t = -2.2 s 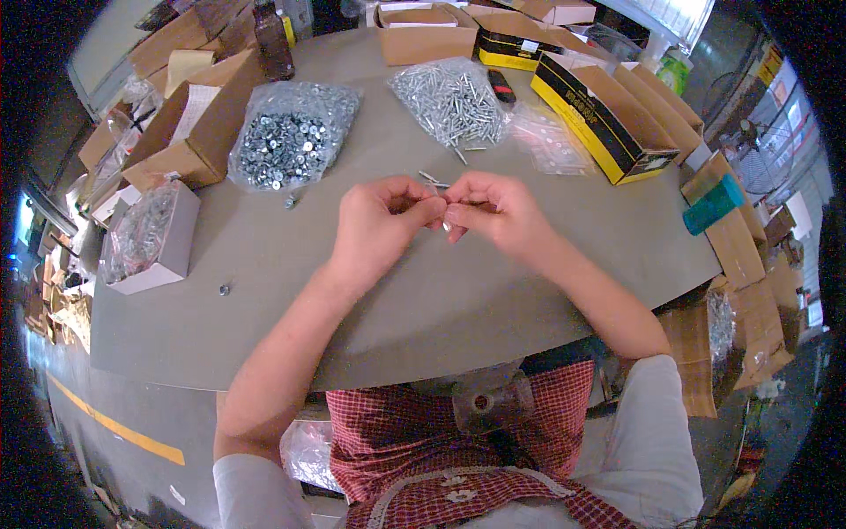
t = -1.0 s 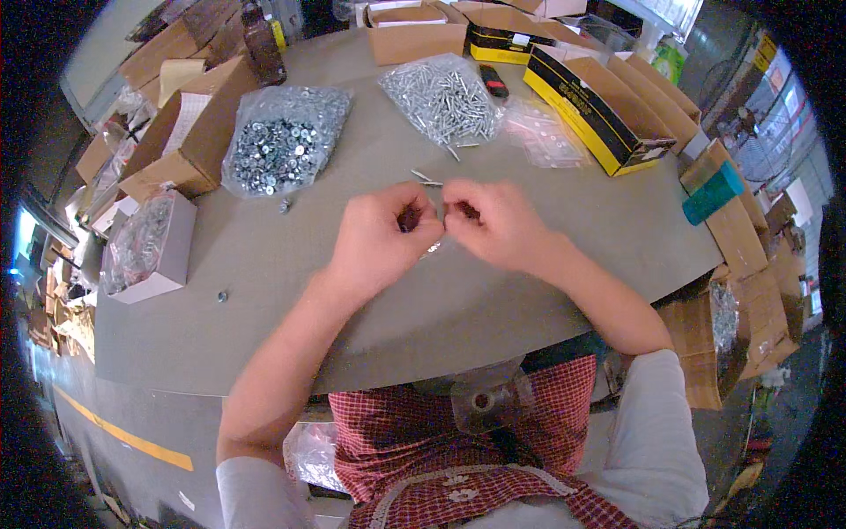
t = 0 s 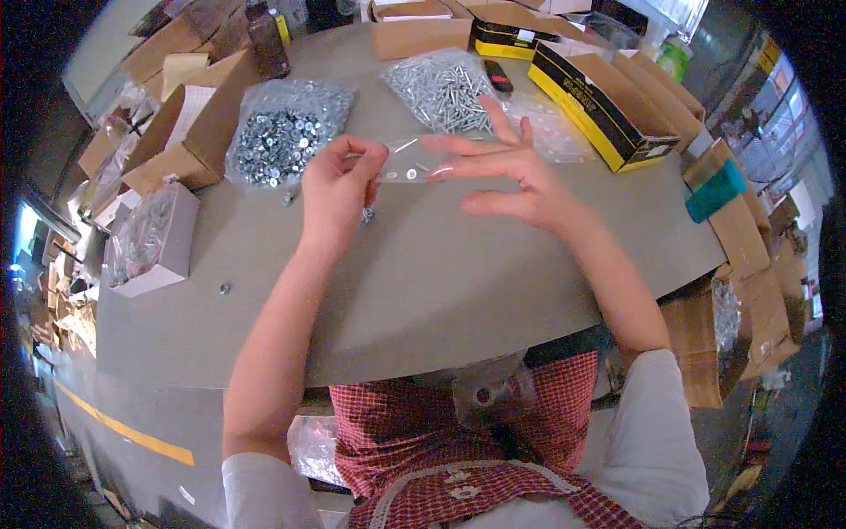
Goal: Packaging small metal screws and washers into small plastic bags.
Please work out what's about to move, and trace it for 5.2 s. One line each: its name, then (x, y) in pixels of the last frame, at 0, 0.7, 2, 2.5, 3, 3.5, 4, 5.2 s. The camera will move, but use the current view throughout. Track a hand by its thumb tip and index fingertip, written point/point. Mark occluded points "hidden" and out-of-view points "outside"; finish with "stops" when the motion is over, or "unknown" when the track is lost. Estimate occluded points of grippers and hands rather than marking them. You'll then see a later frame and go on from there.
small clear zip bag: (412, 161) (395, 182) (404, 173) (405, 173) (402, 174) (266, 132) (396, 120) (441, 168)
few silver screws: (429, 171) (429, 171) (444, 165) (405, 143) hidden hidden hidden hidden
handful of metal nuts: hidden hidden hidden hidden hidden (371, 217) (312, 185) hidden
left hand: (378, 153)/(380, 154) (412, 183)/(395, 178) (409, 179)/(398, 172) (425, 191)/(412, 180) (432, 190)/(416, 185) (296, 104)/(292, 114) (431, 122)/(404, 114) (467, 161)/(435, 158)
right hand: (466, 206)/(441, 174) (467, 147)/(483, 140) (459, 159)/(459, 153) (421, 146)/(416, 146) (408, 157)/(383, 140) (381, 222)/(368, 207) (318, 193)/(311, 175) (242, 296)/(224, 298)

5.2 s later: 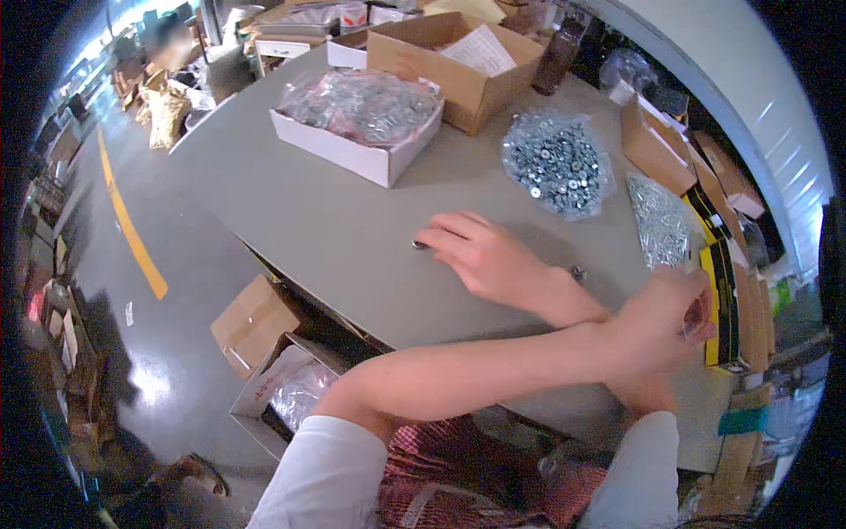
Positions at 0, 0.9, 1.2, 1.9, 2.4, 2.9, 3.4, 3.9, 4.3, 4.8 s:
small clear zip bag: (693, 320) (686, 309) (683, 313) (632, 320) (619, 309) (620, 300) (616, 284) (592, 296) (602, 307) (615, 316)
handful of metal nuts: hidden hidden (544, 175) (668, 282) (668, 307) hidden hidden hidden hidden hidden
left hand: (706, 329)/(696, 313) (705, 323)/(693, 303) (699, 327)/(689, 307) (648, 343)/(632, 327) (629, 333)/(622, 314) (633, 325)/(637, 303) (614, 270)/(615, 263) (611, 278)/(608, 273) (627, 290)/(617, 287) (632, 307)/(626, 299)
right hand: (448, 258)/(426, 243) (593, 157)/(572, 166) (536, 181)/(548, 179) (693, 268)/(677, 259) (684, 294)/(671, 278) (667, 327)/(662, 305) (628, 276)/(629, 273) (616, 295)/(617, 287) (619, 329)/(623, 306) (625, 320)/(633, 308)

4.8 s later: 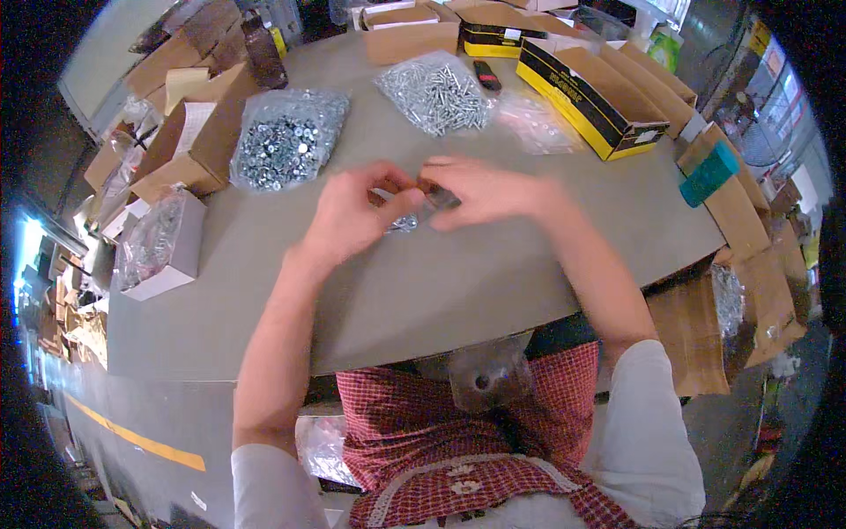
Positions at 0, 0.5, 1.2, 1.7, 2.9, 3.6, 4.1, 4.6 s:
small clear zip bag: (410, 214) (415, 181) (410, 175) (407, 166) (628, 273) hidden hidden hidden
small clear zip bag: hidden hidden hidden hidden hidden hidden (547, 135) (424, 202)
left hand: (410, 195)/(403, 193) (388, 171)/(391, 172) (379, 161)/(385, 167) (371, 150)/(386, 155) (447, 228)/(453, 209) (443, 227)/(447, 215) (455, 234)/(459, 229) (419, 188)/(426, 189)
right hand: (430, 207)/(431, 189) (422, 171)/(429, 171) (429, 159)/(430, 154) (418, 167)/(418, 173) (631, 300)/(637, 272) (647, 219)/(645, 202) (558, 132)/(565, 136) (447, 201)/(456, 194)

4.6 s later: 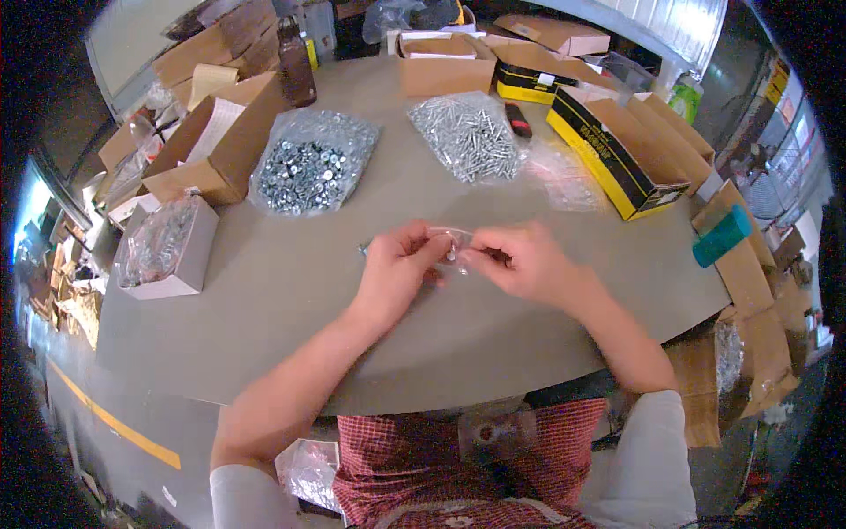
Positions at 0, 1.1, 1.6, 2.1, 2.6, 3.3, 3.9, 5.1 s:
small clear zip bag: (453, 251) (465, 264) (458, 275) (451, 268) (459, 230) (445, 253) (448, 258) (433, 253)
few silver screws: hidden hidden hidden hidden hidden (496, 168) (492, 174) (458, 210)
left hand: (451, 237)/(456, 237) (462, 264)/(454, 268) (458, 264)/(457, 272) (445, 257)/(441, 267) (428, 217)/(435, 228) (454, 264)/(441, 242) (470, 272)/(455, 249) (462, 268)/(449, 247)
right hand: (477, 253)/(486, 246) (460, 291)/(477, 286) (465, 276)/(478, 284) (488, 268)/(479, 255) (492, 254)/(480, 240) (486, 175)/(483, 166) (499, 169)/(496, 165) (472, 209)/(455, 185)

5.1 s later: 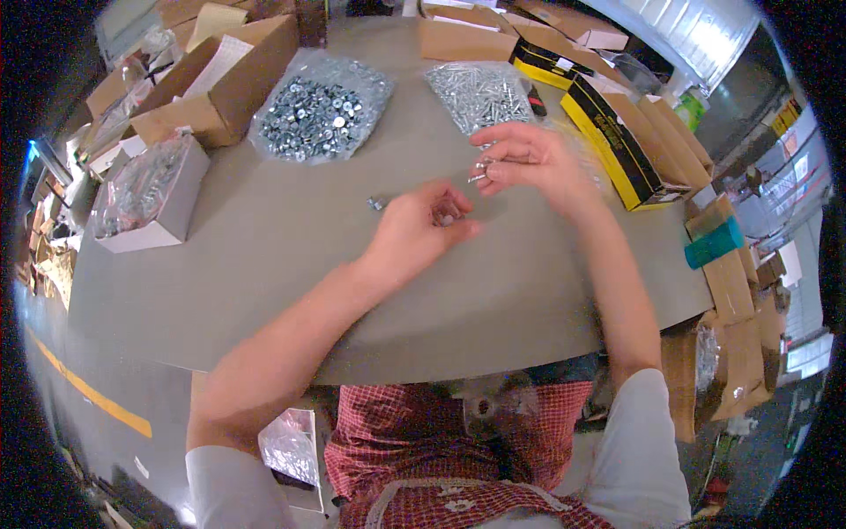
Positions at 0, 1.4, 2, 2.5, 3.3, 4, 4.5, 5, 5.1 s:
small clear zip bag: (446, 214) (448, 212) (498, 253) (507, 264) (510, 273) (507, 272) (523, 306) (505, 316) (485, 298)
few silver screws: (480, 172) (450, 216) hidden hidden hidden hidden hidden hidden hidden
handful of metal nuts: hidden hidden (325, 142) (350, 180) (346, 190) (376, 209) (381, 215) (392, 218) (385, 212)
left hand: (475, 232)/(462, 210) (475, 229)/(467, 192) (503, 274)/(504, 254) (507, 282)/(507, 268) (506, 288)/(508, 280) (511, 290)/(511, 277) (517, 319)/(520, 307) (544, 317)/(552, 313) (528, 281)/(542, 290)
right hand: (496, 172)/(478, 146) (470, 224)/(459, 217) (331, 157)/(312, 138) (371, 172)/(346, 174) (355, 205)/(335, 191) (385, 218)/(367, 204) (405, 213)/(383, 209) (406, 223)/(389, 208) (396, 222)/(380, 209)

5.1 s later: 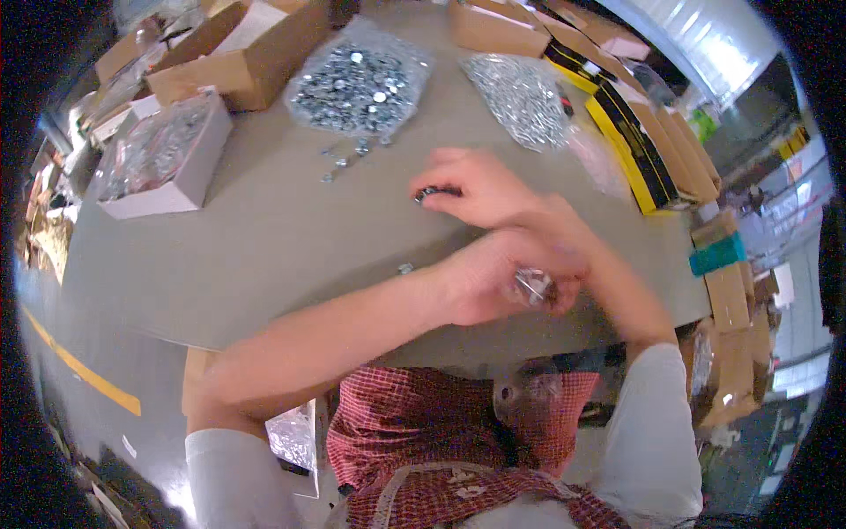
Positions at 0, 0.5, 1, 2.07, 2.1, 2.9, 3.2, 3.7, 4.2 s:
small clear zip bag: (534, 284) (518, 267) (509, 247) (507, 229) (506, 229) (523, 246) (528, 275) (533, 281) (560, 326)
handful of metal nuts: (428, 193) (510, 185) (548, 174) hidden hidden hidden hidden hidden hidden
left hand: (577, 271)/(585, 281) (562, 250)/(561, 259) (549, 221)/(549, 231) (538, 251)/(536, 234) (537, 250)/(535, 234) (517, 223)/(512, 225) (532, 255)/(530, 255) (531, 260)/(531, 262) (550, 299)/(548, 302)
right hand: (439, 204)/(423, 190) (520, 192)/(506, 179) (561, 187)/(546, 172) (542, 224)/(534, 218) (537, 227)/(532, 221) (537, 234)/(540, 226) (550, 292)/(551, 283) (594, 323)/(585, 326) (582, 338)/(579, 329)

